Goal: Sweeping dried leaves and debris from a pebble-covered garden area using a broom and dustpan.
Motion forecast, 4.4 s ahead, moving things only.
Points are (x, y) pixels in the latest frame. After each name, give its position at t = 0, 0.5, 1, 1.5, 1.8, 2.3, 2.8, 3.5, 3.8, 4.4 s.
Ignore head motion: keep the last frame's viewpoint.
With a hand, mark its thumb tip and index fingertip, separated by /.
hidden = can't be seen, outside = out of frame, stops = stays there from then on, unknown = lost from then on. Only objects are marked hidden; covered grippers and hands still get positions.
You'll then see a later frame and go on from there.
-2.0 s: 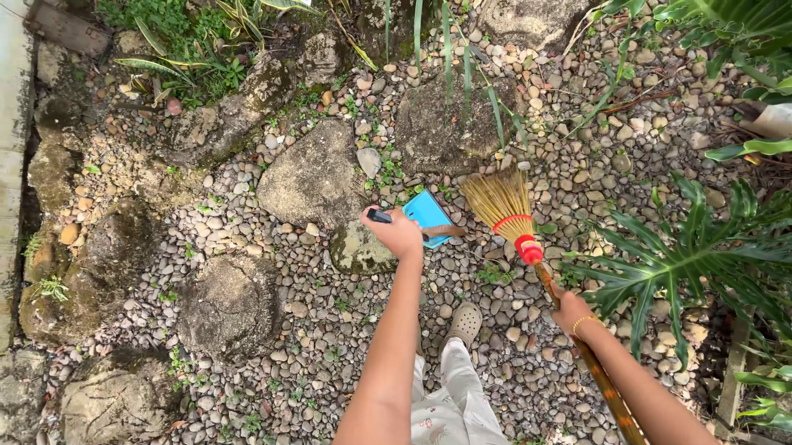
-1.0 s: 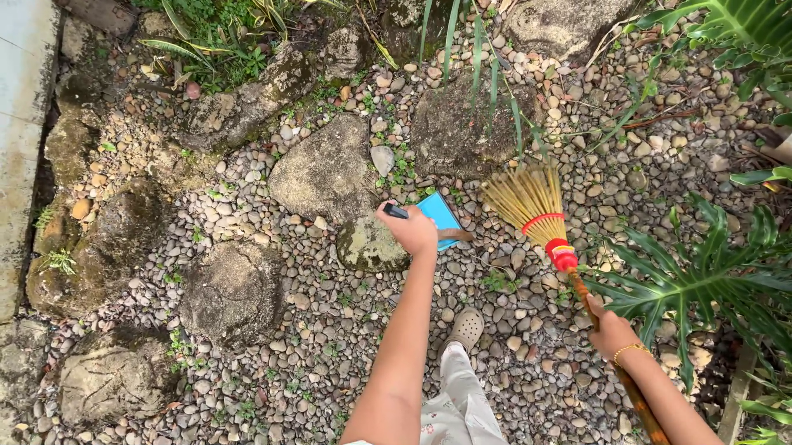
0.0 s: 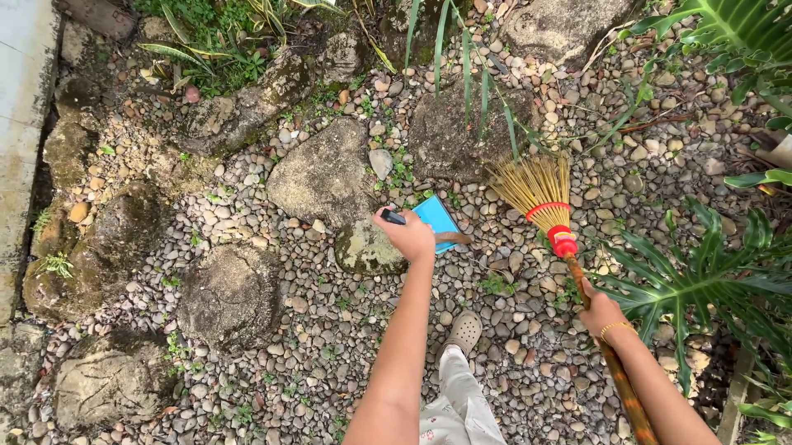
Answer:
straw broom with red collar and wooden handle: (563, 242) (546, 274) (518, 250) (534, 247) (517, 239) (524, 246) (514, 266) (525, 261) (532, 244) (506, 260)
blue dustpan with long black handle: (433, 225) (431, 226) (426, 223) (419, 222) (418, 224) (413, 217) (414, 220) (415, 220) (413, 217) (408, 222)
left hand: (407, 212)/(391, 209) (405, 211)/(388, 207) (409, 213)/(390, 210) (403, 216)/(385, 213) (401, 219)/(383, 217) (402, 212)/(382, 209) (402, 214)/(383, 211) (399, 217)/(380, 213) (397, 221)/(381, 219) (386, 211)/(369, 213)
right hand: (585, 314)/(583, 278) (583, 356)/(577, 311) (547, 316)/(542, 286) (567, 325)/(565, 285) (545, 307)/(540, 271) (563, 325)/(554, 283) (558, 342)/(547, 302) (557, 335)/(552, 296) (558, 315)/(555, 277) (549, 332)/(539, 294)

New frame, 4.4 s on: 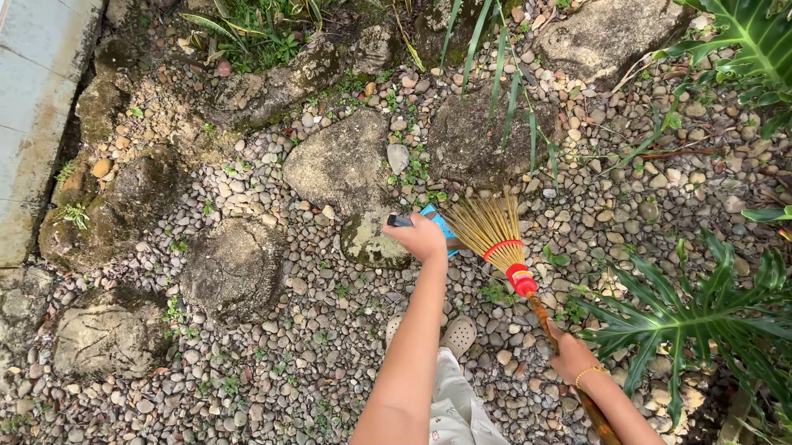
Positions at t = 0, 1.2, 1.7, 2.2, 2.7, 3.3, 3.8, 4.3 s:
straw broom with red collar and wooden handle: (522, 281) (509, 231) (501, 230) (503, 263) (519, 260) (538, 263) (529, 288) (502, 289)
blue dustpan with long black handle: (433, 229) (435, 231) (436, 232) (443, 236) (452, 241) (455, 240) (459, 241) (462, 241)
small dark brown dried leaf: (431, 215) hidden hidden hidden hidden (449, 224) (456, 229) (460, 231)
right hand: (557, 359)/(551, 319) (537, 300)/(536, 270) (547, 301)/(532, 263) (544, 326)/(529, 295) (540, 329)/(535, 298) (550, 340)/(553, 300) (553, 381)/(551, 333) (519, 365)/(518, 330)

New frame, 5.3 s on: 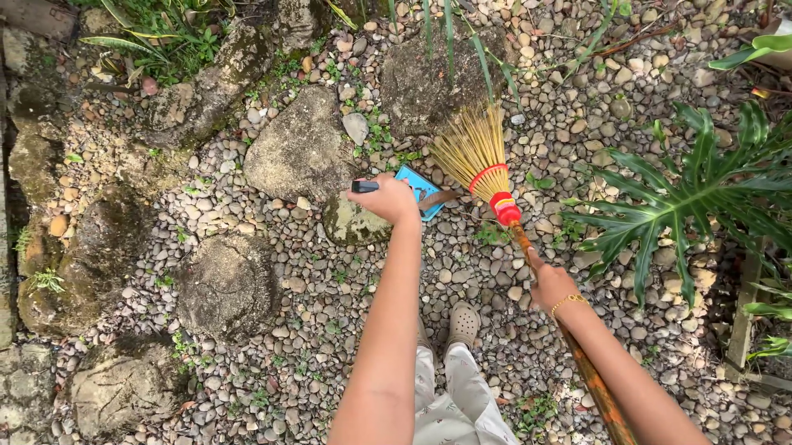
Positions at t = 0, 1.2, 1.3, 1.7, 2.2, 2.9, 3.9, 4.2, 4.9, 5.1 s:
straw broom with red collar and wooden handle: (505, 210) (510, 265) (510, 264) (526, 253) (557, 244) (582, 207) (626, 109) (625, 128) (603, 124) (619, 138)
blue dustpan with long black handle: (418, 194) (415, 198) (416, 199) (416, 199) (412, 194) (424, 182) (470, 109) (466, 116) (449, 135) (448, 136)
small dark brown dried leaf: hidden hidden hidden hidden hidden (410, 185) (456, 106) (450, 113) (435, 129) (433, 129)
left hand: (380, 176)/(364, 179) (384, 180)/(366, 182) (384, 181)/(366, 183) (383, 184)/(365, 187) (334, 205)/(370, 193) (368, 201)/(378, 199) (429, 157)/(433, 157) (427, 157)/(434, 158) (414, 137)/(420, 137) (414, 139)/(420, 137)
right hand: (540, 290)/(532, 249) (544, 353)/(539, 311) (547, 356)/(542, 314) (556, 351)/(556, 305) (566, 332)/(578, 294) (580, 282)/(595, 252) (637, 169)/(638, 148) (651, 195)/(651, 165) (627, 191)/(626, 160) (645, 210)/(647, 176)

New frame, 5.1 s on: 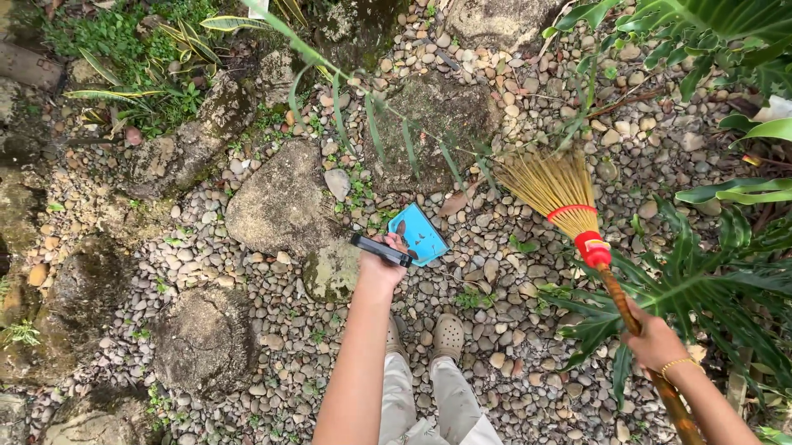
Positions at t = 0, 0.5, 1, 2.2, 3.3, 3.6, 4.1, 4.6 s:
straw broom with red collar and wooden handle: (594, 250) (563, 217) (572, 265) (564, 225) (527, 289) (516, 322) (542, 287) (506, 313)
blue dustpan with long black handle: (416, 236) (408, 241) (411, 240) (408, 240) (414, 253) stops
long brown dried leaf: (457, 201) (457, 201) (457, 201) (457, 201) (450, 216) (428, 240) (430, 240) (423, 237)
left hand: (381, 237)/(386, 237) (382, 232)/(383, 237) (381, 230)/(384, 233) (380, 224)/(390, 228) (394, 214)/(402, 216) (392, 215)/(402, 220) (386, 221)/(397, 223) (391, 225)/(400, 228)
right hand: (618, 336)/(623, 295) (577, 286)/(579, 255) (589, 352)/(598, 317) (572, 296)/(579, 263) (541, 370)/(546, 331) (535, 418)/(543, 375) (553, 381)/(564, 339) (532, 406)/(535, 363)

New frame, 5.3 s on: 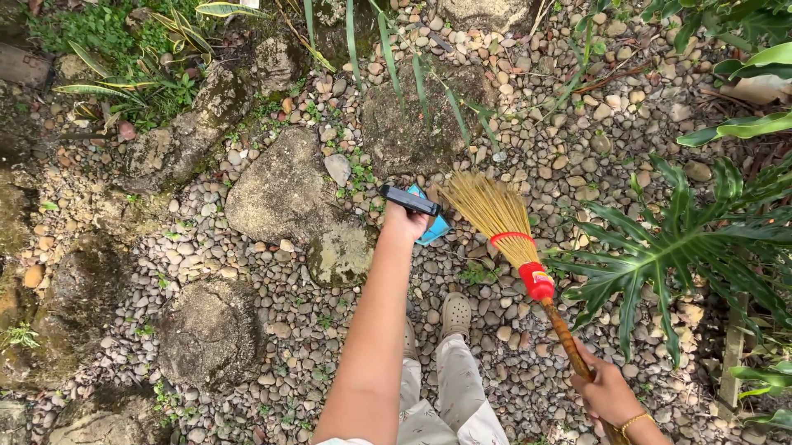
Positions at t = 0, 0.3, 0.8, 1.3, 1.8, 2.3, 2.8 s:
straw broom with red collar and wooden handle: (537, 282) (546, 232) (509, 273) (531, 282) (520, 254) (500, 275) (535, 266)
long brown dried leaf: (432, 197) (431, 196) (427, 195) (415, 199) (417, 199) (411, 204) (426, 194)
left hand: (398, 189)/(409, 191) (395, 191)/(410, 192) (395, 191)/(408, 194) (388, 194)/(404, 194) (369, 198)/(383, 202) (368, 213)/(382, 214) (349, 263)/(355, 267)
right hand: (568, 379)/(573, 341) (560, 310)/(568, 274) (544, 354)/(543, 316) (569, 376)/(568, 333) (546, 336)/(548, 297) (538, 362)/(534, 320) (572, 358)/(571, 315)

